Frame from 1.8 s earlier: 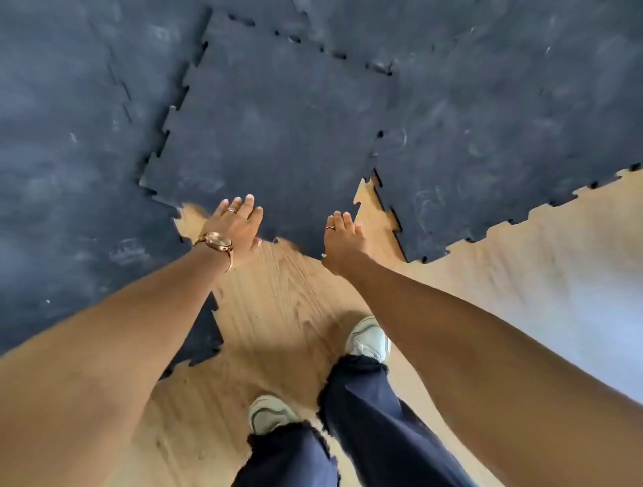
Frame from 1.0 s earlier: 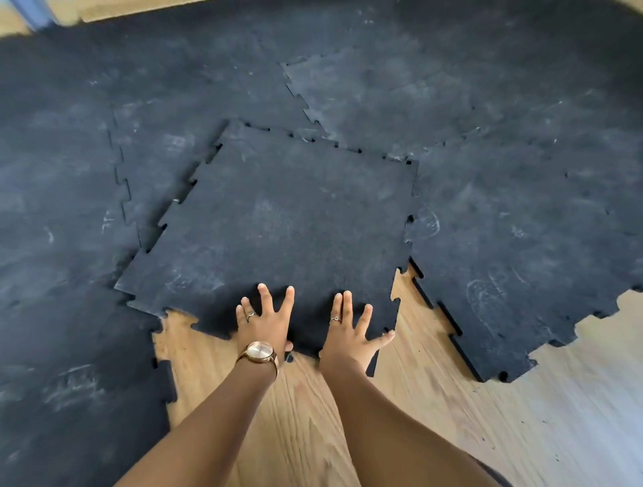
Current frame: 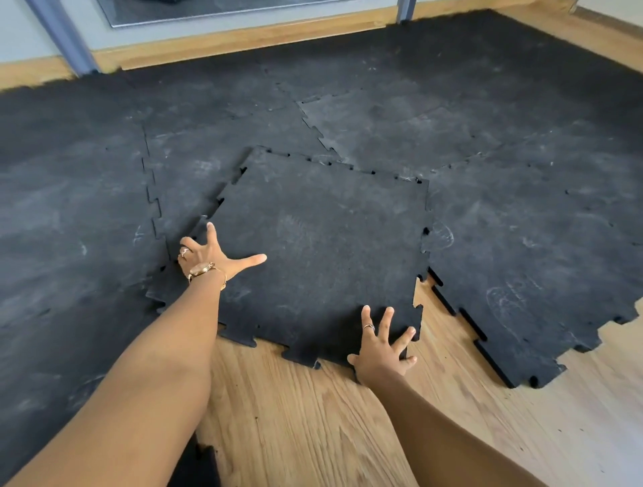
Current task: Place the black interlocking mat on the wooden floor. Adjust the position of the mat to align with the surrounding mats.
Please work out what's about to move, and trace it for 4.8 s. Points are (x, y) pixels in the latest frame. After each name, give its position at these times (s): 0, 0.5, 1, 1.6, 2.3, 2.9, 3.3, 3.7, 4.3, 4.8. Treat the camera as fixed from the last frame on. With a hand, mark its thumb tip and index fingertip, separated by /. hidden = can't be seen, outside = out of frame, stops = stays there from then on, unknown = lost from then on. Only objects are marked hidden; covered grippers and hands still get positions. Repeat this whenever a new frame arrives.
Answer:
black interlocking rubber mat tile: (306, 241) (313, 252) (313, 276) (300, 311) (319, 336) (319, 340) (318, 339) (314, 335) (319, 348) (324, 335)
left hand: (266, 257)/(210, 226) (250, 290)/(200, 237) (235, 338)/(186, 287) (224, 396)/(179, 343) (250, 453)/(193, 399) (262, 471)/(199, 411) (259, 470)/(210, 414) (288, 458)/(291, 339) (321, 368)/(284, 333) (328, 246)/(278, 221)
right hand: (350, 353)/(368, 304) (327, 380)/(379, 310) (368, 409)/(336, 343) (371, 413)/(327, 367) (417, 439)/(353, 389) (422, 450)/(356, 405) (380, 478)/(356, 410) (358, 440)/(395, 346) (388, 401)/(405, 336) (356, 410)/(408, 325)

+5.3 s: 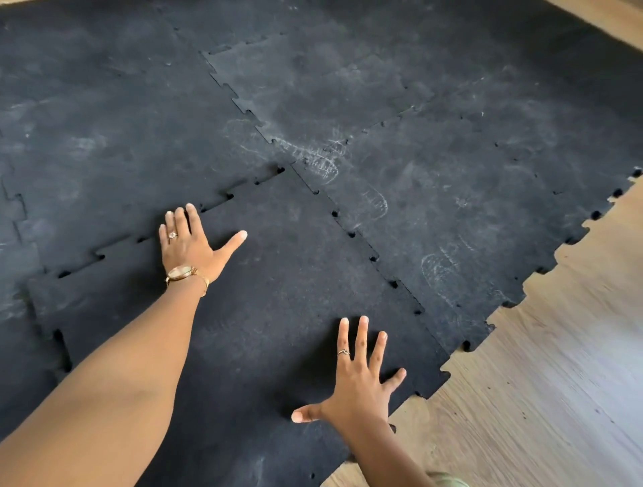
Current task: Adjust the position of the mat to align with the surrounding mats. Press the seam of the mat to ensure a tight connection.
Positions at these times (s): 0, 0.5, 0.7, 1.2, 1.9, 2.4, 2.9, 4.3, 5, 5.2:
black interlocking rubber mat tile: (236, 329) (234, 338) (235, 328) (250, 325) (246, 327) (248, 333) (246, 340) (248, 312) (233, 304) (236, 305)
left hand: (242, 234)/(185, 208) (267, 263)/(226, 247) (281, 270)/(240, 257) (282, 269)/(241, 255) (280, 269)/(239, 255) (279, 269)/(238, 256) (279, 268)/(238, 257) (233, 242)/(197, 231) (231, 187)/(205, 175) (230, 188)/(204, 175)
right hand: (289, 417)/(354, 322) (335, 315)/(365, 318) (355, 267)/(371, 244) (346, 321)/(341, 260) (337, 307)/(336, 265) (303, 251)/(304, 208) (299, 249)/(301, 210) (257, 212)/(272, 167) (246, 133)/(253, 116) (241, 142)/(247, 118)

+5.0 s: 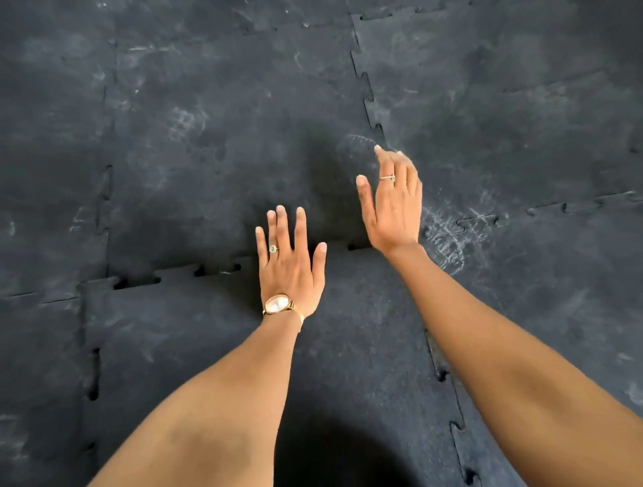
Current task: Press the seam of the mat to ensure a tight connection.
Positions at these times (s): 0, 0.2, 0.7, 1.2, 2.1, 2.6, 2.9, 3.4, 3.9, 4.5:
black interlocking rubber mat tile: (263, 412) (267, 408) (258, 408) (269, 402) (273, 392) (251, 396) (259, 393) (267, 374) (267, 371) (256, 372)
left hand: (317, 243)/(294, 212) (316, 248)/(293, 215) (254, 299)/(214, 267) (223, 314)/(193, 280) (195, 350)/(161, 316) (194, 357)/(158, 320) (181, 352)/(159, 318) (81, 238)/(32, 220) (99, 228)/(72, 202) (133, 228)/(118, 193)
right hand: (363, 179)/(382, 153) (353, 181)/(374, 147) (297, 178)/(324, 141) (292, 192)/(303, 171) (203, 211)/(226, 184) (107, 214)/(138, 180) (117, 231)/(136, 198) (137, 223)/(152, 200) (155, 253)/(186, 222) (155, 299)/(186, 265)

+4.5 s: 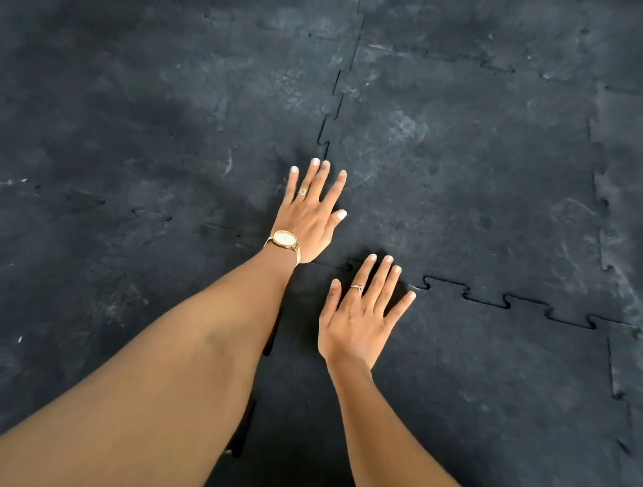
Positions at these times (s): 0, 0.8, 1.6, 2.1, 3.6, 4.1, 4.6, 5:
black interlocking rubber mat tile: (427, 402) (431, 418) (425, 437) (420, 463) outside outside outside outside
left hand: (339, 208)/(338, 171) (318, 242)/(302, 205) (326, 344)/(333, 294) (321, 336)/(327, 291) (310, 467)/(320, 404) outside/(284, 433) outside outside
right hand: (341, 283)/(377, 263) (339, 312)/(372, 285) (341, 342)/(371, 311) (344, 344)/(372, 313) (334, 482)/(374, 451) outside/(370, 476) outside outside

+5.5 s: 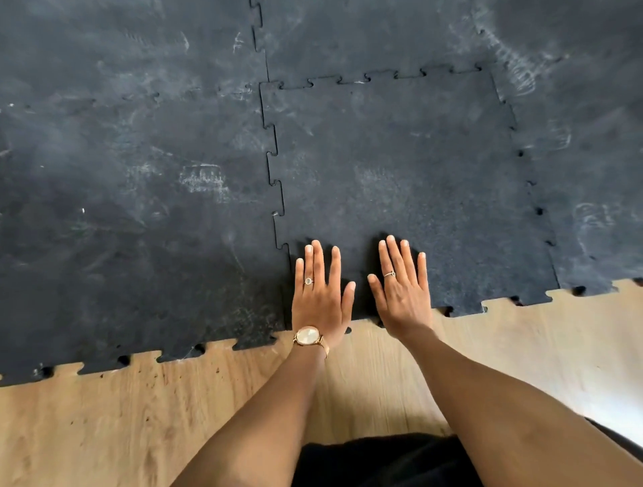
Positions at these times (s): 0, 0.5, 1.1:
black interlocking rubber mat tile: (397, 193) (402, 190) (402, 180)

